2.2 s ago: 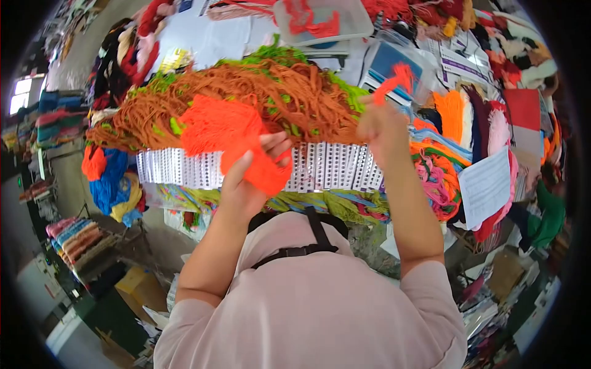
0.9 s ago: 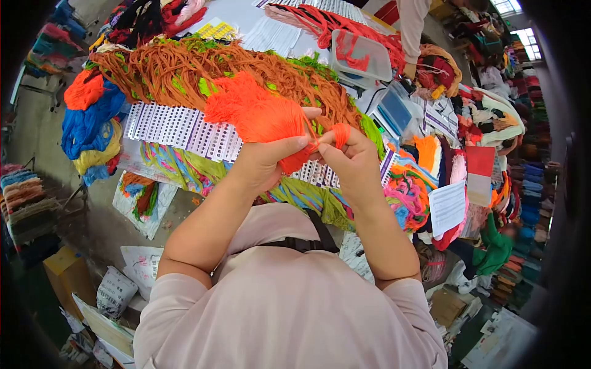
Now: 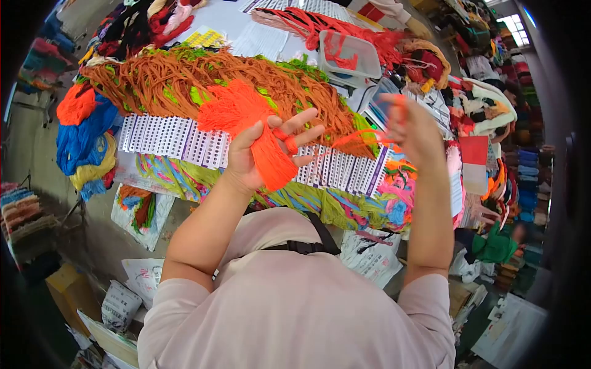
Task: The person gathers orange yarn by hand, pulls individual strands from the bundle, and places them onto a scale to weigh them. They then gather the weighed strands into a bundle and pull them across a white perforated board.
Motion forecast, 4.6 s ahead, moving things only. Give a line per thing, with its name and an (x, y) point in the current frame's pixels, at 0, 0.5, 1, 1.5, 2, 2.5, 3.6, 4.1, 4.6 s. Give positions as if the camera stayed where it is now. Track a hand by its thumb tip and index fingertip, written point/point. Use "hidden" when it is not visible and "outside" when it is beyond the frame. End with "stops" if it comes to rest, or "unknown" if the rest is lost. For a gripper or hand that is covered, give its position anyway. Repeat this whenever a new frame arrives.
large bright orange yarn bundle: (251, 125) (257, 124) (270, 122) (273, 129) (191, 117) (269, 105) hidden hidden (336, 117)
small bunch of orange yarn strands: hidden hidden hidden (370, 124) (417, 181) (468, 122) hidden hidden (391, 102)
left hand: (258, 121)/(278, 117) (275, 119)/(305, 109) (305, 135)/(319, 118) (215, 139)/(241, 122) (99, 75)/(108, 56) (205, 61)/(206, 67) unknown
right hand: (405, 99)/(387, 98) (318, 147)/(321, 137) (322, 146)/(319, 146) (425, 142)/(420, 142) (479, 198)/(476, 196) (525, 125)/(522, 123) unknown

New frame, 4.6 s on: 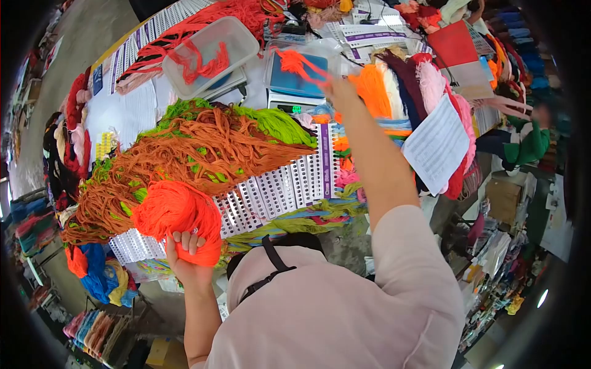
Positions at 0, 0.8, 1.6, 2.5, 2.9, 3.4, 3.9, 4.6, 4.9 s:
large bright orange yarn bundle: (179, 217) (187, 211) (144, 259) (120, 324) (122, 309) (123, 301) (142, 283) (134, 253) (147, 242)
small bunch of orange yarn strands: (297, 64) (298, 66) (277, 78) hidden hidden hidden hidden hidden hidden
small bunch of orange yarn strands: hidden hidden hidden hidden hidden hidden (232, 157) (401, 120) (388, 53)
left hand: (168, 236)/(176, 242) (175, 231)/(180, 226) (139, 266)/(147, 254) (117, 319)/(116, 314) (133, 315)/(129, 294) (136, 312)/(131, 280) (99, 306)/(107, 311) (80, 278)/(82, 274) (106, 253)/(114, 259)
right hand: (323, 81)/(325, 78) (330, 97)/(328, 100) (287, 97)/(289, 98) (145, 312)/(138, 305) (150, 303)/(151, 301) (144, 296)/(146, 295) (314, 116)/(306, 127) (475, 85)/(471, 86) unknown

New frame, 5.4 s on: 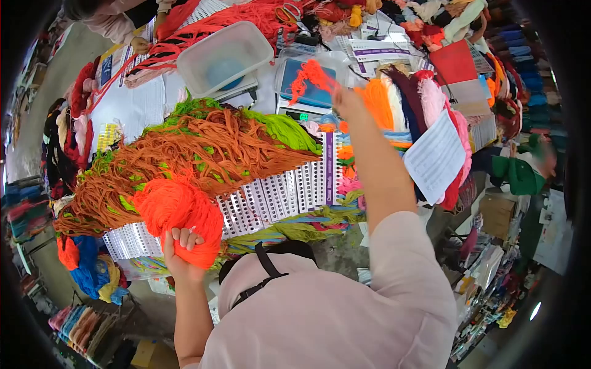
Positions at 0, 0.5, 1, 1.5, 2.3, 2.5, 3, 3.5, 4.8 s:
large bright orange yarn bundle: (182, 214) (191, 206) (189, 207) (146, 256) (122, 312) (118, 322) (116, 323) (121, 314) (117, 261)
small bunch of orange yarn strands: (311, 77) (314, 78) (313, 78) (216, 191) (162, 284) (171, 253) hidden hidden hidden
left hand: (168, 231)/(174, 239) (175, 219)/(181, 214) (171, 226)/(178, 219) (151, 258)/(165, 230) (128, 315)/(126, 311) (118, 321)/(116, 320) (113, 321)/(108, 316) (123, 316)/(125, 302) (66, 283)/(61, 270)
right hand: (337, 85)/(337, 88) (342, 110)/(338, 113) (336, 106)/(333, 110) (191, 236)/(187, 229) (139, 299)/(141, 298) (122, 250)/(123, 249) (126, 314)/(129, 309) (142, 313)/(142, 311) (471, 136)/(467, 134)

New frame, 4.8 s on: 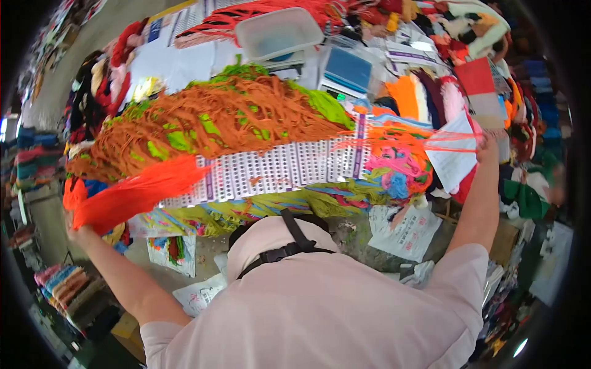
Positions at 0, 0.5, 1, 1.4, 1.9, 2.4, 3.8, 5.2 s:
large bright orange yarn bundle: (134, 196) (181, 159) (204, 166) (210, 166) (219, 150) (211, 132) (129, 226) (139, 205)
small bunch of orange yarn strands: (416, 139) (429, 48) (358, 56) (357, 65) (357, 65) (356, 59) (222, 165) hidden
left hand: (69, 205)/(67, 193) (141, 153)/(146, 154) (264, 183)/(260, 178) (251, 221)/(253, 218) (208, 147)/(213, 151) (207, 122)/(226, 113) (130, 221)/(128, 216) (155, 210)/(158, 169)
right hand: (485, 130)/(481, 129) (495, 13)/(489, 13) (392, 54)/(390, 53) (380, 107)/(376, 109) (376, 100)/(377, 97) (369, 93)/(369, 95) (212, 112)/(198, 116) (175, 204)/(175, 200)

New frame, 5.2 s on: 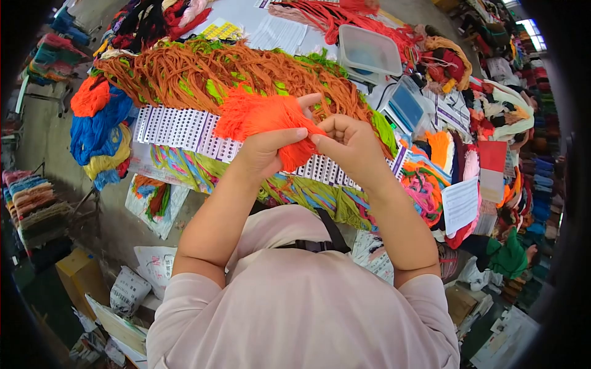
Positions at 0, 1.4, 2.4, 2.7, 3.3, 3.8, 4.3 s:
large bright orange yarn bundle: (266, 120) (232, 96) (346, 108) (349, 110) (344, 112) (334, 115) (277, 128)
small bunch of orange yarn strands: hidden (456, 172) (412, 106) (412, 107) (412, 106) (416, 106) (340, 148)
left hand: (304, 132)/(315, 98) (175, 60)/(190, 30) (335, 103)/(335, 116) (341, 103)/(344, 112) (335, 111)/(338, 115) (367, 133)/(370, 133) (336, 146)/(339, 116)
right hand: (316, 139)/(314, 136) (503, 171)/(501, 170) (415, 135)/(412, 134) (417, 141)/(411, 140) (416, 133)/(411, 133) (378, 136)/(375, 138) (344, 156)/(334, 162)

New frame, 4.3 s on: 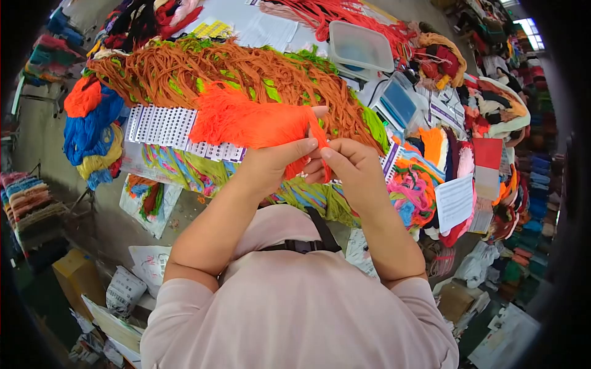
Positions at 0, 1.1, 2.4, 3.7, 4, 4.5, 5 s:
large bright orange yarn bundle: (254, 125) (222, 133) (236, 130) (214, 119) (148, 110) (324, 101) (322, 102)
small bunch of orange yarn strands: (319, 143) (322, 116) hidden hidden hidden hidden hidden
small bunch of orange yarn strands: hidden hidden hidden (414, 147) (444, 179) (479, 113) (406, 100)
left hand: (314, 141)/(319, 111) (248, 148)/(303, 137) (268, 113)/(310, 102) (99, 84)/(99, 78) (76, 83)/(91, 63) (302, 79)/(299, 90) (304, 100)/(307, 107)
right hand: (323, 151)/(314, 158) (358, 100)/(347, 109) (288, 146)/(293, 138) (462, 180)/(459, 176) (486, 193)/(484, 193) (547, 109)/(542, 106) (424, 112)/(421, 111)

